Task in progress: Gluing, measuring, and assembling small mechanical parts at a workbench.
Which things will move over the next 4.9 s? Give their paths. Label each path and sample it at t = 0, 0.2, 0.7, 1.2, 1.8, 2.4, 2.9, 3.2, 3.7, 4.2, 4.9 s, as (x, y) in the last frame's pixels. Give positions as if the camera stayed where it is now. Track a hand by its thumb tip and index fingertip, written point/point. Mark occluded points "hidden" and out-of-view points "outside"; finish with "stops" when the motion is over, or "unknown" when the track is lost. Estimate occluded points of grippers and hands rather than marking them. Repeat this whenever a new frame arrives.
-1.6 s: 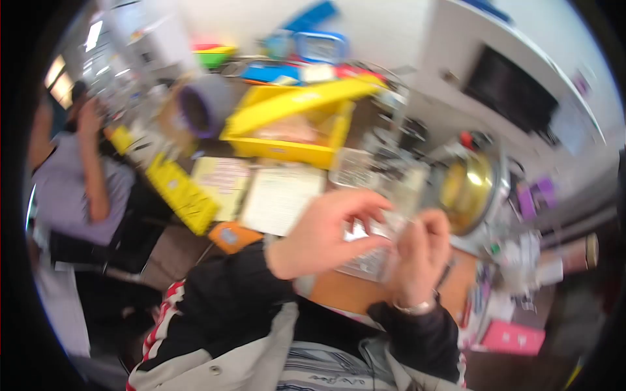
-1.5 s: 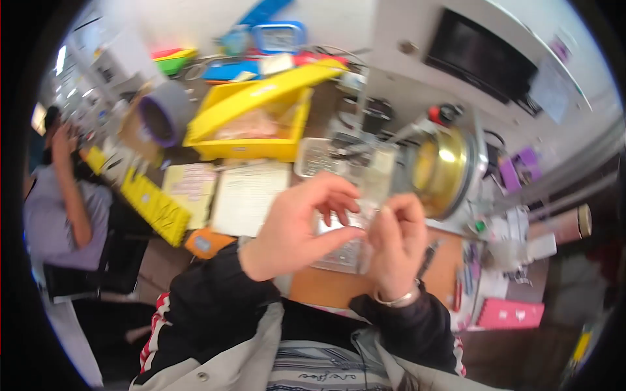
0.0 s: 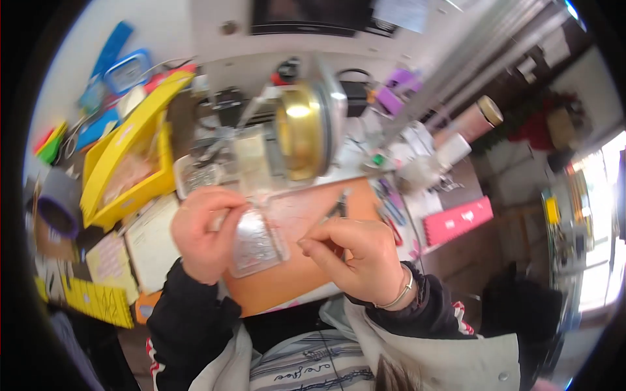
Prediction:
small white glue bottle with needle tip: (452, 152) (452, 152) (452, 152) (452, 152) (452, 152) (452, 152) (455, 148) (485, 161) (475, 219) (332, 207) (327, 207)
small fishing hook tied with red thread and line: (249, 203) (240, 196) (238, 194) (240, 199) (266, 195) (247, 202) (245, 198) (244, 200) (251, 199) (250, 208) (255, 215)
left hand: (240, 208)/(239, 202) (233, 206)/(230, 201) (229, 202)/(226, 197) (230, 205)/(228, 199) (254, 202)/(251, 197) (236, 207)/(234, 202) (235, 204)/(232, 200) (235, 208)/(231, 201) (241, 211)/(238, 205) (239, 221)/(241, 212) (245, 230)/(245, 219)
right hand: (310, 243)/(313, 238) (394, 233)/(394, 236) (513, 192)/(518, 178) (452, 155)/(448, 151) (471, 192)/(510, 187) (476, 161)/(520, 146) (449, 148)/(450, 141) (478, 157)/(472, 153) (500, 225)/(481, 200) (382, 232)/(365, 200) (374, 246)/(360, 209)

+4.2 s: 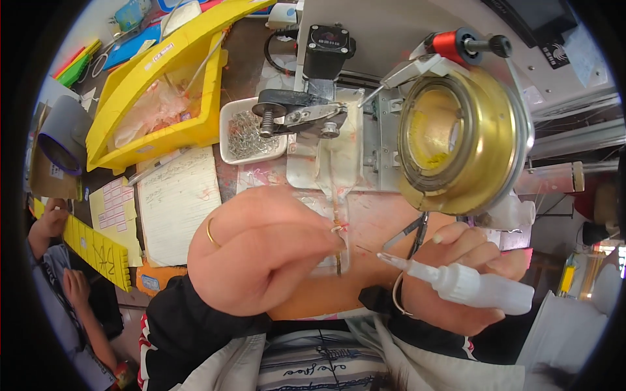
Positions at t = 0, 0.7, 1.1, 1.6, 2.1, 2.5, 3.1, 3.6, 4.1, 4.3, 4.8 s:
small white glue bottle with needle tip: (474, 287) (463, 276) (468, 282) (467, 281) (466, 274) (467, 278) (463, 272) (535, 335) (568, 227) (544, 201) (544, 209)
small fishing hook tied with red thread and line: (339, 229) (344, 240) (348, 242) (348, 243) (347, 240) (348, 241) (345, 239) (333, 209) (312, 196) stops
left hand: (311, 236)/(329, 239) (317, 251)/(334, 251) (327, 253)/(334, 254) (327, 254)/(337, 254) (323, 251)/(337, 250) (325, 251)/(337, 253) (320, 248)/(333, 247) (303, 208)/(313, 207) (294, 197)/(297, 194) (294, 199)/(296, 197) (295, 203)/(298, 201)
right hand: (501, 325)/(493, 270) (487, 337)/(481, 276) (488, 328)/(485, 277) (489, 323)/(487, 274) (485, 326)/(485, 272) (487, 321)/(486, 274) (489, 329)/(483, 273) (499, 345)/(508, 296) (567, 223)/(561, 217) (537, 208)/(536, 201) (409, 255)/(418, 239)

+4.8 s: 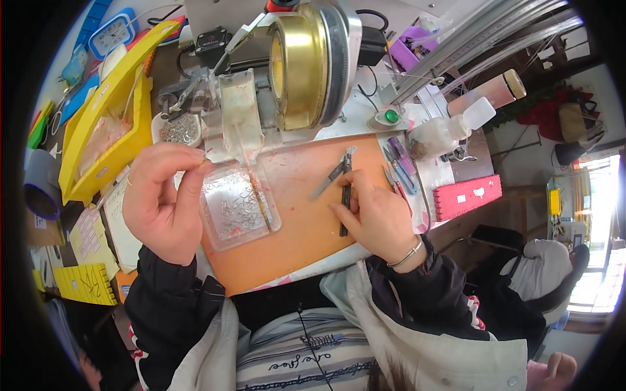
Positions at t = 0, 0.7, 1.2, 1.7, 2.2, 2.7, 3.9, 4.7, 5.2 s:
black utility knife: (346, 194) (394, 205) (308, 204) (292, 201) (292, 204) (370, 208) (352, 211) stops
small fishing hook tied with red thread and line: (208, 156) (234, 174) (236, 174) (230, 169) (228, 170) (241, 167) hidden hidden hidden
left hand: (201, 170)/(193, 161) (212, 177)/(214, 174) (227, 194)/(226, 175) (226, 180)/(220, 176) (228, 181)/(219, 178) (230, 180)/(229, 175) (235, 86)/(236, 77) (317, 192)/(330, 191) (356, 251)/(402, 213)
right hand: (345, 205)/(348, 187) (424, 201)/(405, 223) (327, 255)/(315, 244) (310, 249)/(298, 233) (308, 252)/(294, 241) (378, 237)/(375, 224) (295, 91)/(290, 75) (363, 215)/(357, 199) (414, 241)/(415, 231)

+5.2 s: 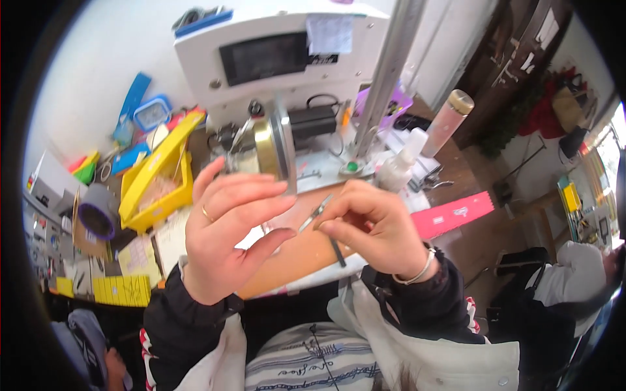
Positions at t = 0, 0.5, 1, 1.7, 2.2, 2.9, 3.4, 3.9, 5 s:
brown paper envelope with white label: hidden hidden (524, 182) (524, 182) (524, 182) (544, 190) (433, 180) (310, 190) (289, 30)
small fishing hook tied with red thread and line: hidden (321, 250) (321, 241) hidden hidden hidden (264, 274) (263, 279) hidden
left hand: (285, 233)/(283, 203) (297, 248)/(303, 238) (299, 238)/(297, 235) (204, 210)/(206, 209) (166, 210)/(169, 206) (184, 222)/(186, 221) (259, 272)/(258, 267) (256, 286)/(255, 278) (246, 292)/(244, 287)
right hand: (322, 230)/(324, 226) (333, 260)/(334, 251) (331, 248)/(331, 230) (372, 147)/(362, 150) (526, 199)/(548, 201) (546, 203)/(546, 205) (488, 179)/(489, 163) (351, 185)/(351, 153) (296, 131)/(297, 110)

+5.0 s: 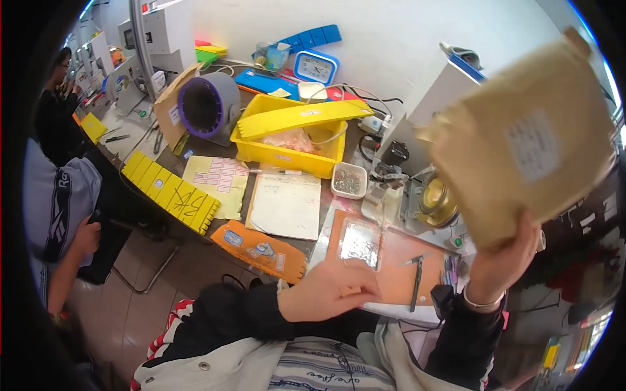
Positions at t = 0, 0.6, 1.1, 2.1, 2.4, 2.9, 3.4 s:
brown paper envelope with white label: (523, 147) (302, 69) (288, 79) stops
left hand: (369, 293)/(374, 288) (358, 314)/(361, 308) (356, 250)/(357, 245) (392, 251)/(408, 253) (439, 301)/(447, 304) (454, 340)/(461, 338) (455, 342)/(472, 332)
right hand: (508, 218)/(510, 204) (331, 98)/(321, 97) (536, 281)/(540, 266) (487, 345)/(488, 338) (463, 375)/(475, 366) (455, 346)/(462, 345) (460, 345)/(464, 345)

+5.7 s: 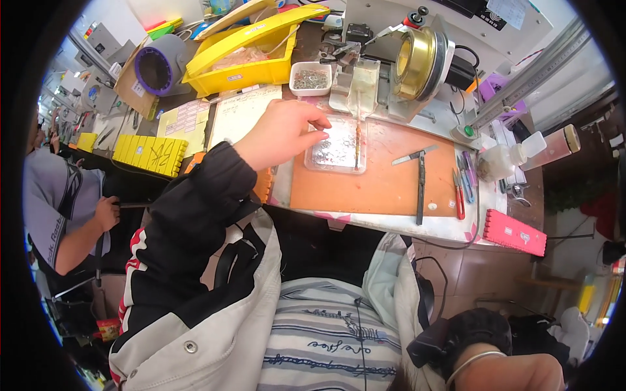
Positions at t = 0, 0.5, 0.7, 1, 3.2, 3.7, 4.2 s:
small bare silver fishing hook: hidden hidden hidden (331, 129) (307, 142) (314, 141) (345, 160)
left hand: (320, 135)/(323, 125) (335, 142)/(333, 136) (335, 140)/(335, 137) (326, 130)/(325, 127) (317, 134)/(333, 117) (315, 137)/(327, 117) (331, 160)/(341, 137)

